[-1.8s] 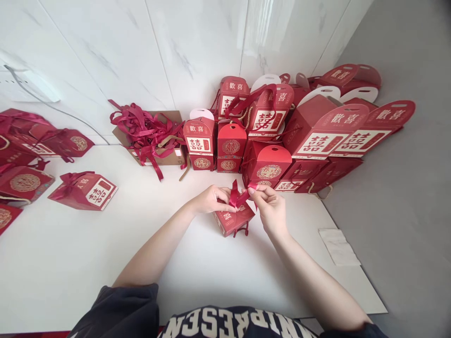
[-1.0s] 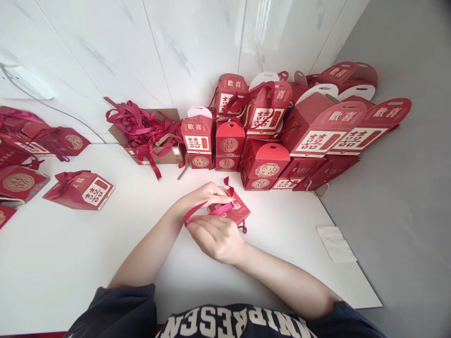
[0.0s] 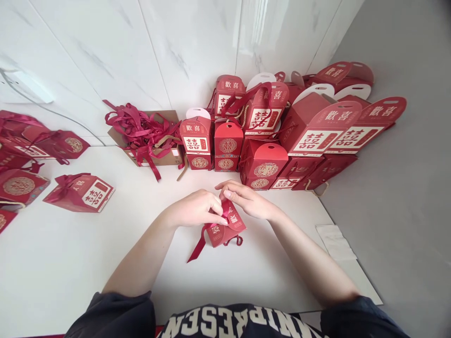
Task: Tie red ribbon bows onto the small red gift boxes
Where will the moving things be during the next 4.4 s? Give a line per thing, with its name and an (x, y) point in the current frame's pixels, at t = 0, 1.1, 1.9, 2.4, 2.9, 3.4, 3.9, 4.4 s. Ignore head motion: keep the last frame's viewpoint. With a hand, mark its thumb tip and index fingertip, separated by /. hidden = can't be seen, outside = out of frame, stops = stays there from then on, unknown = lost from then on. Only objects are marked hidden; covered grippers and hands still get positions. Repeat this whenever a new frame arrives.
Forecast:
small red gift box with ribbon: (225, 223) (224, 222) (238, 226) (239, 217) (240, 240) (239, 245) (242, 242) (237, 233)
red satin ribbon: (221, 216) (215, 221) (237, 230) (235, 230) (235, 240) (239, 242) (242, 240) (238, 230)
left hand: (228, 221)/(207, 224) (225, 219)/(227, 220) (230, 222)/(234, 222) (235, 212)/(237, 215) (233, 234)/(236, 235) (232, 241)/(236, 240) (232, 240)/(236, 239) (230, 231)/(232, 232)
right hand: (225, 193)/(222, 204) (236, 231)/(237, 238) (243, 209)/(236, 211) (242, 213)/(237, 213) (248, 230)/(244, 227) (251, 240)/(245, 236) (255, 233)/(254, 234) (243, 225)/(244, 228)

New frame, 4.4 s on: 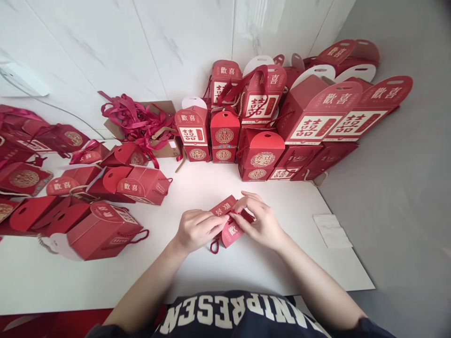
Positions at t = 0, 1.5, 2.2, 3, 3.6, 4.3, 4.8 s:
small red gift box with ribbon: (230, 221) (232, 222) (227, 225) (227, 227) (240, 255) stops
red satin ribbon: (231, 218) (230, 218) (229, 225) (226, 224) (240, 253) stops
red gift box with white label and cord handles: (143, 185) (143, 185) (143, 185) (143, 185) (143, 185) (141, 179) (235, 186)
red gift box with cord handles: (102, 230) (102, 230) (102, 230) (102, 230) (102, 230) (133, 208) (207, 200)
left hand: (224, 220)/(226, 221) (223, 216)/(220, 214) (214, 216)/(206, 213) (224, 237)/(218, 233) (149, 208)/(114, 195) (143, 215)/(115, 199) (203, 216)/(206, 186)
right hand: (237, 214)/(237, 216) (254, 211)/(242, 207) (258, 219)/(251, 220) (243, 213)/(249, 222) (212, 194)/(214, 195) (151, 198)/(147, 172) (233, 208)/(237, 182)

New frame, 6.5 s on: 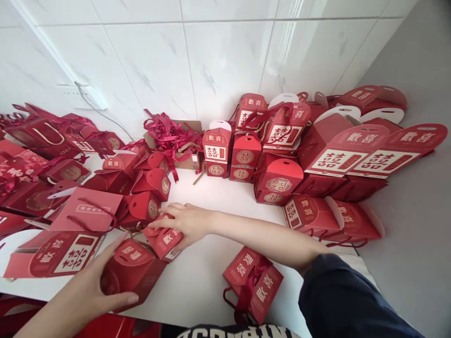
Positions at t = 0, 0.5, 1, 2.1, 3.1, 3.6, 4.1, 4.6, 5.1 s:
small red gift box with white label: (132, 269) (213, 194) (219, 179) stops
small red gift box with white label: (166, 239) (233, 198) (246, 181) (247, 182) (247, 182) (247, 182) (247, 182) (247, 182) hidden
red gift box with gold emblem: (140, 210) (140, 210) (140, 210) (203, 216) (246, 212) (253, 201) stops
red gift box with gold emblem: (152, 183) (152, 183) (152, 183) (243, 226) (277, 212) (284, 210) stops
small red gift box with gold emblem and gold cord: hidden hidden hidden (148, 220) (148, 220) (157, 217) (179, 239) (218, 208) (219, 213)
red gift box with gold emblem and red cord: hidden hidden hidden (82, 274) (82, 274) (128, 239) (143, 249) (178, 205) (253, 171)
left hand: (134, 283)/(124, 231) (222, 189)/(200, 175) (213, 175)/(195, 161) (236, 241)/(242, 210) (239, 220)/(235, 190) (138, 249)/(112, 211) (146, 258)/(143, 224) (182, 215)/(184, 177) (255, 175)/(260, 136)
right hand: (171, 255)/(151, 226) (234, 204)/(228, 182) (242, 195)/(231, 184) (239, 242)/(229, 201) (256, 214)/(245, 198) (152, 228)/(138, 201) (183, 253)/(161, 226) (226, 223)/(220, 194) (272, 194)/(270, 173)

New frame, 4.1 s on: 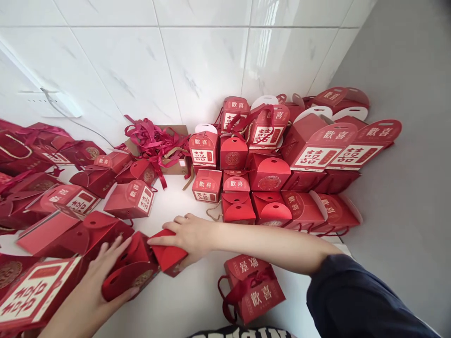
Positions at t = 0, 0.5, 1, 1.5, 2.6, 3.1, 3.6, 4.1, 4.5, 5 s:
small red gift box with gold emblem and gold cord: (170, 251) (209, 214) (206, 218) stops
red gift box with gold emblem and red cord: (130, 268) (166, 217) (240, 174) stops
large red gift box with ornate gold emblem: hidden hidden hidden (89, 263) hidden (284, 189) (284, 193) (282, 199) stops
large red gift box with white label: hidden hidden (117, 262) (117, 262) (204, 174) (382, 186) (345, 196) (346, 200) stops
red gift box with double-happiness label: hidden hidden hidden hidden hidden (101, 289) (101, 289) (101, 289) (146, 252) (123, 216)
red gift box with rounded flaps and white label: hidden hidden hidden hidden hidden (110, 208) (110, 208) (110, 208) (169, 181) (161, 152)
left hand: (134, 276)/(129, 239) (171, 225)/(171, 185) (243, 178)/(244, 139) (148, 218)/(105, 221) unknown
right hand: (175, 265)/(150, 240) (218, 229)/(210, 199) (260, 195)/(256, 176) (184, 205)/(173, 192) (208, 199)/(210, 136) (388, 201)/(373, 158) (372, 201)/(354, 175) (205, 214)/(191, 203) (160, 194)/(167, 171) (157, 163)/(175, 125)

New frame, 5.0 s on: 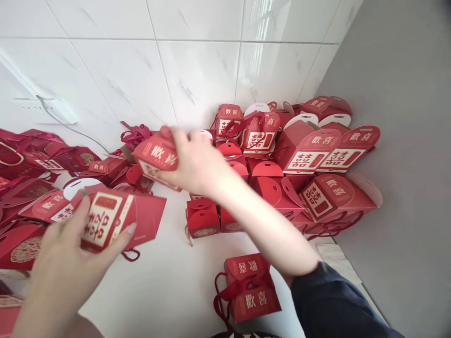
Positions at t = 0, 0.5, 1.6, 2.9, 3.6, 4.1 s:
red gift box with double-happiness label: (120, 221) (236, 149) (233, 151) stops
red gift box with rounded flaps and white label: (158, 158) (275, 152) stops
red gift box with rounded flaps and red cord: (76, 249) (76, 249) (98, 237) (94, 266) (205, 202) (194, 204)
red gift box with white-lined flaps: (119, 215) (119, 215) (122, 210) (131, 227) (242, 203) (237, 199)
left hand: (133, 225)/(89, 195) (235, 151)/(239, 126) (115, 232)/(87, 219) (96, 271)/(80, 244) (215, 217)/(207, 170) (103, 202)/(69, 185)
right hand: (153, 169)/(172, 132) (276, 147)/(271, 128) (145, 208)/(132, 194) (130, 242)/(112, 204) (232, 211)/(227, 179) (216, 238)/(195, 226)

